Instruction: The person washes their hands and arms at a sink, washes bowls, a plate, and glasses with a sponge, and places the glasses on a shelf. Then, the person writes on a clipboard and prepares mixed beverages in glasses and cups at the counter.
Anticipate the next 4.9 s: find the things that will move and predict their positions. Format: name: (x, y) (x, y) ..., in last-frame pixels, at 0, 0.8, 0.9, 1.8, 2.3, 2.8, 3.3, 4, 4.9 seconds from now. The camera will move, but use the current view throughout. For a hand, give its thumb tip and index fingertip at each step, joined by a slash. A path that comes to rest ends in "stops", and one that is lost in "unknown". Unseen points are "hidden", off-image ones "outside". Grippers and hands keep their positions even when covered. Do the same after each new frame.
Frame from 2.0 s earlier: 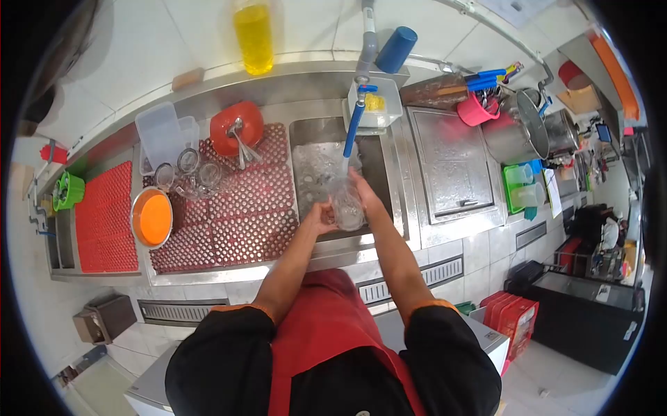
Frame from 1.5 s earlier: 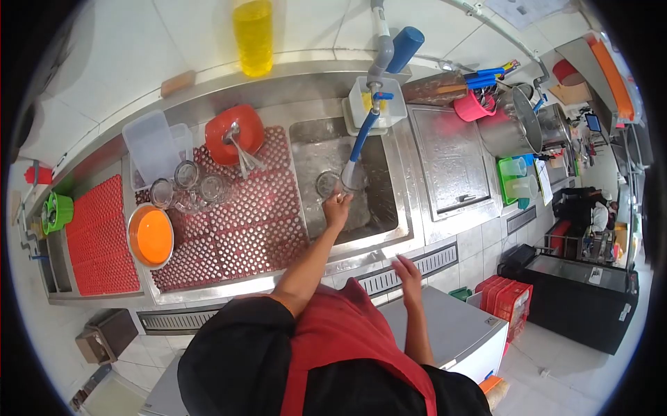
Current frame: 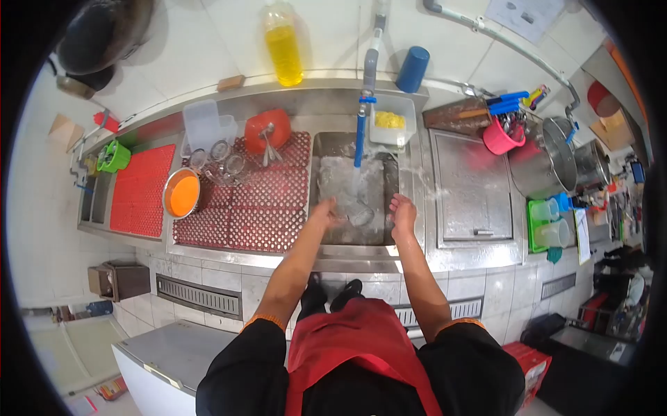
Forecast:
clear glass mug: (356, 213) (248, 194) (249, 189) (235, 191) (199, 198) stops
steel bowl with orange dish inside: (182, 193) (182, 193) (182, 193) (182, 193) (182, 193) (177, 191) (168, 175) (175, 185) (187, 182)
left hand: (335, 197)/(335, 203) (256, 208)/(269, 199) (257, 207)/(270, 200) (221, 209)/(226, 203) (192, 218)/(201, 224) (160, 203)/(165, 201) (147, 181)/(153, 185) (147, 194)/(161, 199) (233, 197)/(220, 195)
right hand: (398, 197)/(394, 194) (379, 116)/(374, 122) (367, 99)/(366, 108) (332, 189)/(334, 191) (191, 204)/(190, 181) (163, 222)/(158, 197) (156, 210)/(158, 193) (160, 178)/(163, 182) (226, 172)/(222, 141)

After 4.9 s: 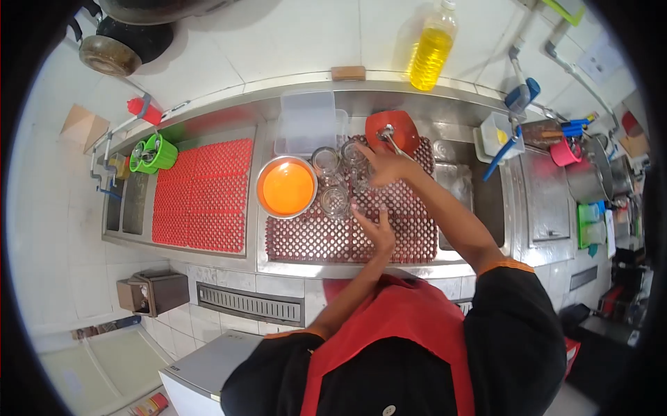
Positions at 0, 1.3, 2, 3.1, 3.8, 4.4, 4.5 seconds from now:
clear glass mug: (335, 201) (328, 206) (385, 224) (615, 306) (606, 293) (570, 274) (569, 279)
clear glass mug: (326, 162) (347, 181) (357, 217) (619, 298) (609, 285) (570, 264) (569, 268)
clear glass mug: (352, 155) (376, 154) (533, 302) (598, 349) (603, 308) (592, 259) (595, 251)
clear glass mug: (362, 178) (402, 164) (517, 316) (597, 339) (600, 306) (591, 270) (594, 263)
left hand: (383, 207)/(356, 204) (369, 190)/(374, 187) (386, 242)/(385, 246) (617, 295)/(617, 293) (606, 286)/(606, 285) (571, 276)/(571, 272) (572, 280)/(572, 275)
right hand: (375, 179)/(363, 141) (379, 168)/(382, 167) (510, 326)/(513, 323) (594, 347)/(595, 347) (600, 310)/(599, 309) (590, 267)/(590, 266) (592, 261)/(592, 260)

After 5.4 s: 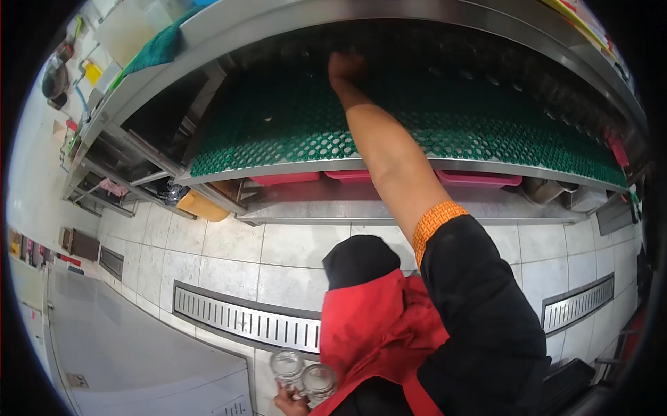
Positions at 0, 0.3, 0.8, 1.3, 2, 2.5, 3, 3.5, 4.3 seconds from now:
clear glass mug: (318, 382) (306, 367) (425, 203) (532, 97) (527, 91) hidden hidden hidden hidden
clear glass mug: (288, 367) (279, 345) (430, 127) (511, 87) (484, 84) hidden hidden hidden hidden
left hand: (297, 390)/(292, 382) (282, 363)/(277, 356) (398, 187)/(394, 168) (517, 98)/(508, 93) (486, 101)/(471, 66) (513, 102)/(490, 72) (360, 97)/(347, 92) (311, 71)/(287, 63) (357, 58)/(352, 58)
right hand: (342, 52)/(346, 53) (320, 44)/(327, 46) (535, 174)/(526, 143) (527, 119)/(541, 97) (523, 101)/(532, 102) (532, 100)/(529, 103) (458, 54)/(426, 49) (334, 38)/(338, 47) (380, 44)/(392, 46)

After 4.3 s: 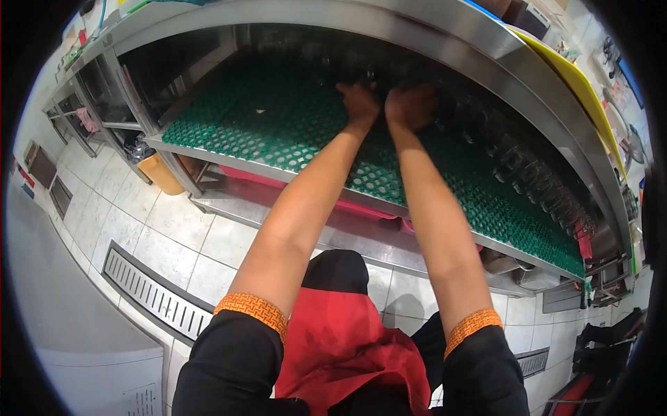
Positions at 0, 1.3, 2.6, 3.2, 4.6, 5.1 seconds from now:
left hand: (373, 85)/(368, 83) (329, 72)/(306, 43) (349, 267)/(322, 267) (442, 355)/(412, 347) (550, 115)/(525, 155) unknown
right hand: (403, 80)/(412, 86) (453, 363)/(463, 364) (467, 330)/(489, 325) (542, 412)/(534, 392) (556, 69)/(557, 64) unknown

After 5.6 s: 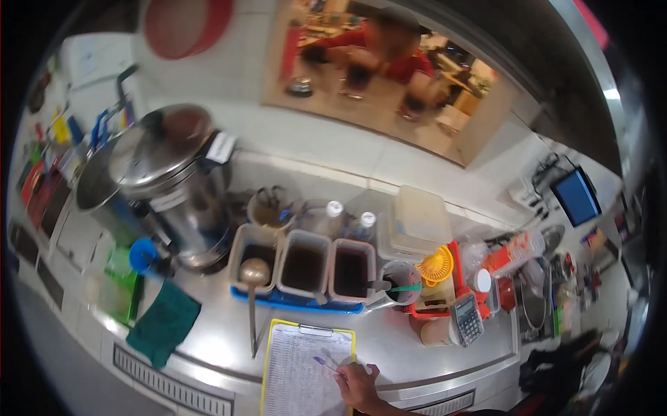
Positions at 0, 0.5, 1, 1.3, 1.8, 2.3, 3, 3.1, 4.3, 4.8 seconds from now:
purple pen: (327, 366) outside hidden hidden hidden hidden hidden hidden hidden hidden
clear plastic cup: hidden hidden hidden hidden hidden hidden (597, 227) (573, 285) (343, 335) (375, 353)
clear plastic cup: hidden hidden hidden hidden hidden hidden (597, 239) (559, 313) (351, 327) (367, 342)
right hand: (338, 377)/(341, 373) outside unknown

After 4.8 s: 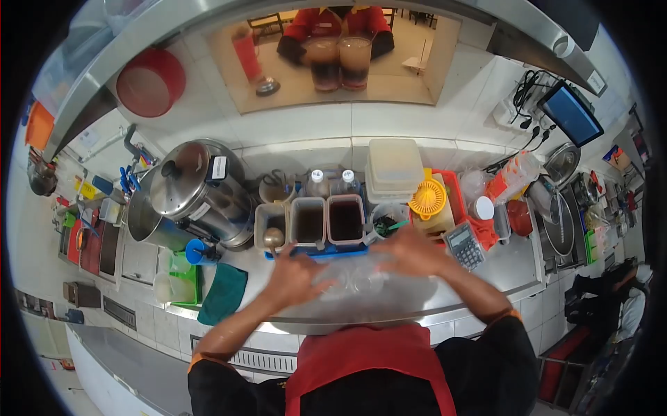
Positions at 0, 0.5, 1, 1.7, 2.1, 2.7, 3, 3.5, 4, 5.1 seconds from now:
clear plastic cup: (333, 280) (398, 308) stops
glass mug of dark iced drink: (324, 64) (322, 53) (322, 53) (316, 117) (398, 336) (403, 296) (411, 288) stops
glass mug of brown iced drink: (354, 62) (356, 58) (356, 57) (406, 125) (477, 308) (438, 293) (440, 287) stops
left hand: (331, 284)/(323, 266) (338, 72)/(311, 58) (340, 70)/(312, 57) (338, 150)/(300, 110) (402, 341)/(381, 314) (415, 302)/(399, 286) (424, 294)/(401, 287) (435, 288)/(434, 280) (409, 291)/(407, 285) (414, 281)/(414, 276)
right hand: (381, 267)/(379, 250) (346, 66)/(373, 42) (345, 69)/(367, 50) (390, 154)/(434, 112) (458, 337)/(488, 297) (431, 307)/(449, 285) (432, 305)/(451, 283) (463, 282)/(465, 282) (452, 290)/(452, 289) (455, 283)/(459, 277)

